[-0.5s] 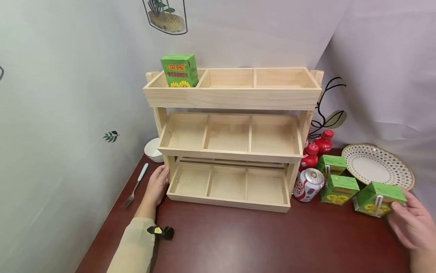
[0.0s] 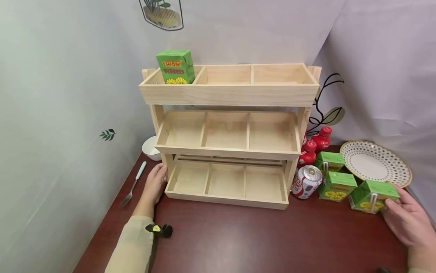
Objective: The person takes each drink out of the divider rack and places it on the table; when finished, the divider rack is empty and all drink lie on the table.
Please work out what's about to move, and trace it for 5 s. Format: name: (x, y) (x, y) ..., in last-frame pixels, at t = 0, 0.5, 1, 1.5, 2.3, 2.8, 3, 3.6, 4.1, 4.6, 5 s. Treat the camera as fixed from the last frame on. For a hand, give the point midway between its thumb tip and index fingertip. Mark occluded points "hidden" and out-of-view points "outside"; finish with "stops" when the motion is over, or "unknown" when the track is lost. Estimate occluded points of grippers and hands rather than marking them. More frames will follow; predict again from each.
green drink carton: (373, 196) (373, 195) (375, 195) (375, 194) (379, 194) (378, 194) (364, 196) stops
right hand: (390, 194) (390, 193) (389, 193) (390, 193) (399, 186) (397, 177) (393, 171) (368, 148) (349, 121) (325, 94) (300, 81)

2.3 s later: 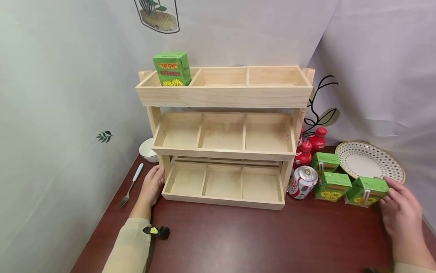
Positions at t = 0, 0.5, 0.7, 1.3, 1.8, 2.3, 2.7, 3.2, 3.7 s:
green drink carton: (367, 192) (365, 191) (352, 193) (352, 193) (352, 193) (352, 193) (352, 193) (352, 193) hidden
right hand: (392, 185) (390, 177) (386, 171) (361, 148) (342, 122) (318, 95) (293, 82) (262, 78) (229, 75)

